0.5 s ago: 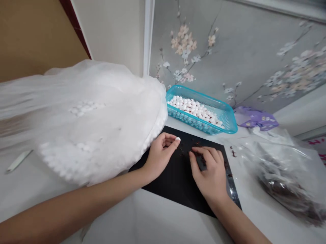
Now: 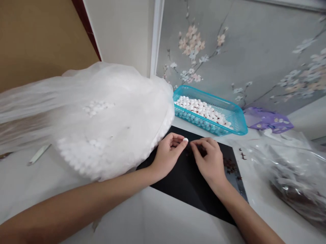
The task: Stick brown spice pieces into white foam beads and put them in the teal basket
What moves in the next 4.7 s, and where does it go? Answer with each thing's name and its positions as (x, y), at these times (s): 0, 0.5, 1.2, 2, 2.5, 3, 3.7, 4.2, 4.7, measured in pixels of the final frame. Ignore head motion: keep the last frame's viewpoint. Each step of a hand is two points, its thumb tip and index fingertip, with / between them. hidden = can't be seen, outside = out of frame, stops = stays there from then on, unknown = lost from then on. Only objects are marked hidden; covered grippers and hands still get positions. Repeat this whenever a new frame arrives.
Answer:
white foam bead: (185, 140) (188, 141) (189, 143) (192, 139) (128, 81) hidden hidden hidden hidden
white foam bead: hidden hidden hidden hidden hidden hidden hidden (189, 144) (195, 150)
left hand: (188, 141)/(185, 141) (190, 142)/(189, 141) (192, 143)/(192, 144) (187, 139)/(189, 142) (182, 141)/(185, 147) (185, 143)/(184, 148) (194, 148)/(195, 147) (191, 145)/(190, 142) (198, 154)/(196, 147)
right hand: (193, 144)/(191, 145) (194, 144)/(192, 146) (194, 145)/(194, 147) (196, 144)/(192, 137) (133, 84)/(126, 83) (119, 102)/(116, 99) (195, 155)/(193, 152) (198, 156)/(196, 155) (207, 154)/(206, 152)

